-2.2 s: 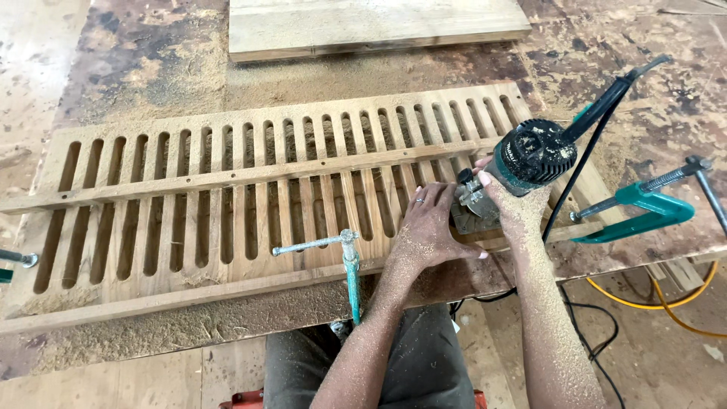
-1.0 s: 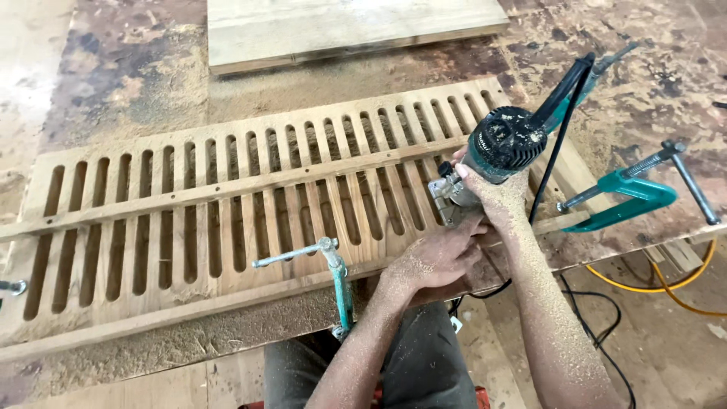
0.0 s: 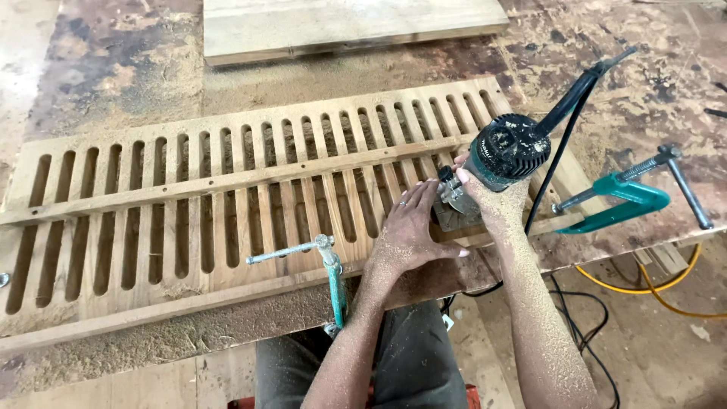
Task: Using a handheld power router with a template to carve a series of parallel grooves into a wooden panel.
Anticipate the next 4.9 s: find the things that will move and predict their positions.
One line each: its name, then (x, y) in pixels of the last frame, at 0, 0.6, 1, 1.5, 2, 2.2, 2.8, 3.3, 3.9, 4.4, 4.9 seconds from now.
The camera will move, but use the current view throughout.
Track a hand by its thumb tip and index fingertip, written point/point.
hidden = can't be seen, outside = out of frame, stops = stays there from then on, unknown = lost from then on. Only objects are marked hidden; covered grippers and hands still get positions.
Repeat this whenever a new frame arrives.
teal and black corded trim router: (495, 162) (499, 170) (500, 173) (502, 176) (503, 176) (502, 175) (500, 177) (500, 177) (496, 167) (493, 155) (490, 148)
left hand: (467, 258)/(438, 181) (463, 255)/(444, 188) (461, 255)/(443, 189) (459, 255)/(443, 191) (456, 253)/(442, 196) (458, 254)/(441, 202) (462, 254)/(438, 207) (463, 255)/(437, 207) (464, 257)/(428, 182) stops
right hand: (456, 169)/(466, 157) (461, 177)/(465, 168) (462, 178)/(467, 169) (463, 181)/(470, 170) (463, 182)/(472, 169) (464, 180)/(470, 169) (463, 180)/(474, 169) (461, 181)/(474, 169) (459, 170)/(476, 151) (454, 161)/(472, 140) (455, 153)/(475, 136)

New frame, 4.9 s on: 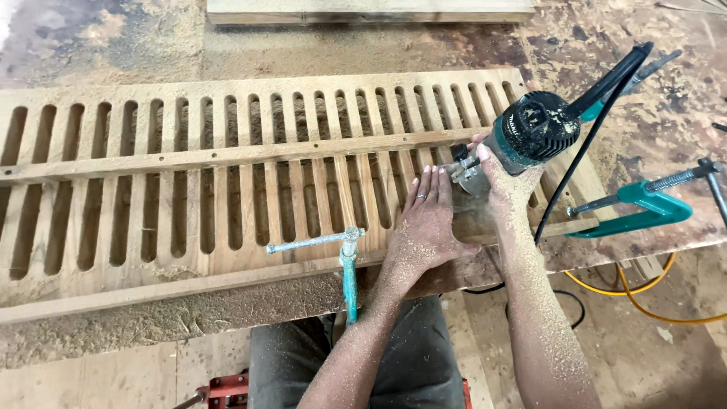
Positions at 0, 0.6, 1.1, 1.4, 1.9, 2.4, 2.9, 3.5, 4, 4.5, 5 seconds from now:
teal and black corded trim router: (518, 143) (513, 130) (510, 121) (510, 119) (510, 117) (510, 115) (514, 116) (522, 142) (529, 160) (535, 172) (524, 157)
left hand: (479, 255)/(443, 173) (475, 259)/(443, 173) (475, 258)/(444, 173) (477, 261)/(443, 175) (479, 257)/(441, 176) (484, 257)/(443, 175) (483, 255)/(445, 177) (480, 257)/(446, 178) (480, 254)/(447, 178) (483, 258)/(452, 188) (508, 279)/(505, 230)
right hand: (479, 145)/(503, 129) (473, 131)/(485, 121) (467, 121)/(477, 116) (469, 119)/(476, 114) (468, 117)/(479, 112) (462, 120)/(508, 106) (468, 117)/(492, 104) (476, 141)/(495, 127) (483, 162)/(494, 150) (483, 174)/(494, 164) (477, 160)/(489, 148)

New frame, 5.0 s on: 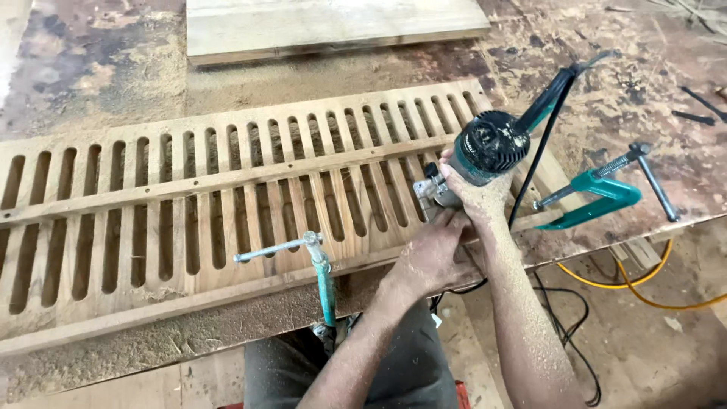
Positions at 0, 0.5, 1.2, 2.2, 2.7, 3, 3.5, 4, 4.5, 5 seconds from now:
teal and black corded trim router: (478, 158) (478, 156) (487, 174) (474, 150) (462, 128) (461, 125) (465, 125) (470, 140) (475, 153) (463, 135)
left hand: (477, 272)/(469, 227) (451, 271)/(425, 217) (446, 263)/(423, 190) (442, 258)/(412, 183) (441, 258)/(410, 181) (442, 254)/(410, 181) (444, 255)/(415, 179) (450, 255)/(414, 181) (435, 228)/(415, 182) (435, 213)/(413, 178)
right hand: (438, 165)/(446, 153) (434, 164)/(450, 147) (433, 185)/(455, 166) (433, 154)/(463, 131) (423, 132)/(439, 119) (425, 128)/(435, 120) (428, 129)/(443, 119) (431, 145)/(444, 135) (436, 158)/(446, 151) (418, 134)/(444, 116)

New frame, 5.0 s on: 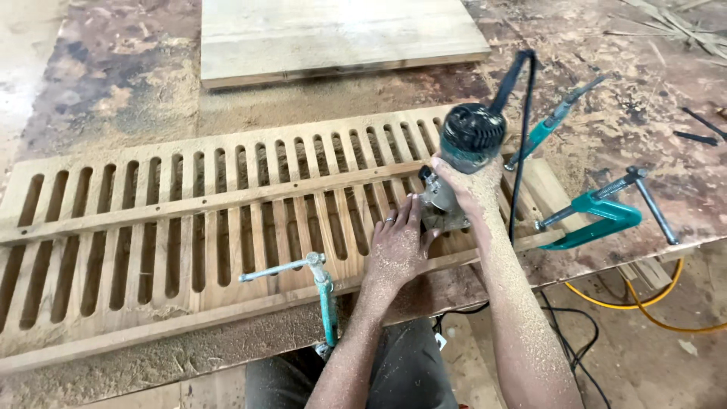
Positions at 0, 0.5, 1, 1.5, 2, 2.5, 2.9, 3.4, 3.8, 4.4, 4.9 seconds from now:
teal and black corded trim router: (465, 157) (449, 145) (453, 143) (466, 145) (484, 156) (490, 159) (490, 161) (491, 161) (490, 157) (487, 152) (485, 148)
left hand: (438, 233)/(416, 198) (439, 218)/(419, 196) (452, 214)/(430, 197) (466, 215)/(441, 195) (463, 228)/(440, 196) (456, 231)/(437, 195) (456, 234)/(435, 194) stops
right hand: (421, 156)/(446, 138) (430, 153)/(429, 150) (424, 142)/(431, 145) (448, 143)/(440, 142) (446, 158)/(474, 132) (451, 167)/(465, 154) (455, 164)/(463, 156) (455, 163)/(464, 157) (452, 160)/(463, 154) (451, 155)/(462, 147) (450, 151)/(459, 145)

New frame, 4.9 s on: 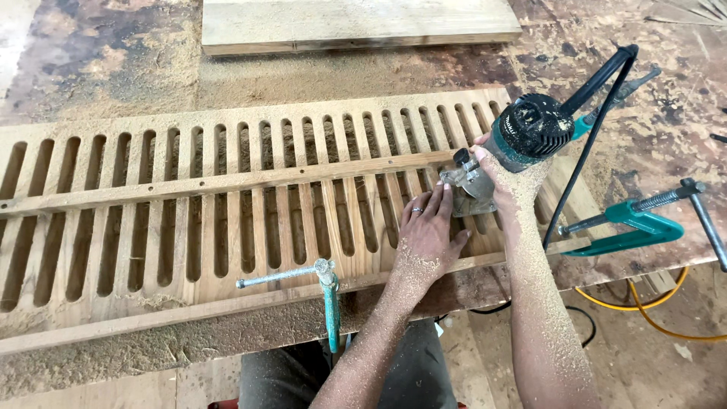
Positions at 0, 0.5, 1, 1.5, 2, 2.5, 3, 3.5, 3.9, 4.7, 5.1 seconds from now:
teal and black corded trim router: (516, 144) (515, 140) (513, 138) (513, 135) (515, 136) (516, 136) (518, 136) (515, 146) (517, 154) (521, 164) (525, 171)
left hand: (469, 235)/(447, 189) (468, 235)/(446, 187) (469, 235)/(446, 186) (470, 234)/(446, 187) (470, 236)/(448, 187) (475, 242)/(451, 186) (476, 240)/(452, 186) (479, 235)/(450, 184) (467, 218)/(451, 187) stops
right hand: (474, 145)/(486, 138) (474, 145)/(487, 137) (472, 140)/(484, 130) (470, 140)/(482, 132) (474, 140)/(484, 133) (473, 142)/(490, 129) (473, 141)/(495, 123) (475, 151)/(492, 136) (472, 158)/(491, 141) (472, 170)/(496, 151) (477, 178)/(497, 161)

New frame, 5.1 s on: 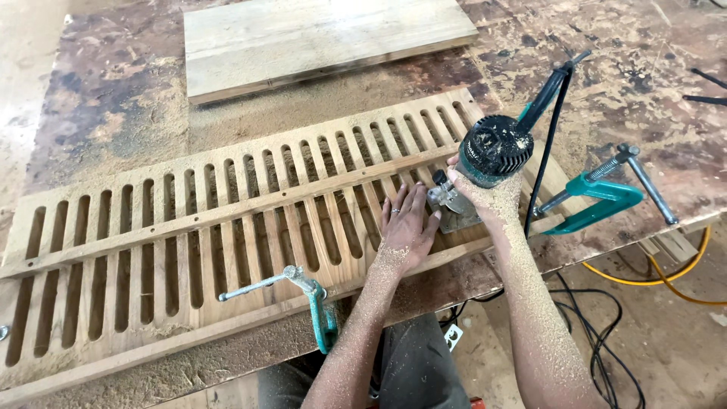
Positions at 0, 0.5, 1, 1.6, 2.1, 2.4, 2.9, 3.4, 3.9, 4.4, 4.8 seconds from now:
teal and black corded trim router: (484, 162) (488, 172) (490, 163) (482, 157) (490, 164) (490, 168) (492, 173) (494, 177) (499, 179) stops
left hand: (440, 216)/(426, 189) (442, 225)/(428, 194) (452, 229)/(452, 225) (434, 254)/(410, 252) (461, 270)/(429, 189) (457, 268)/(432, 193) (455, 267)/(434, 194) (455, 267)/(434, 196) (454, 267)/(436, 197) stops
right hand: (443, 176)/(457, 157) (442, 186)/(466, 158) (442, 177)/(466, 149) (435, 169)/(456, 149) (437, 173)/(459, 157) (449, 181)/(455, 170) (451, 182)/(457, 172) (449, 188)/(458, 174) (448, 190)/(478, 161) stops

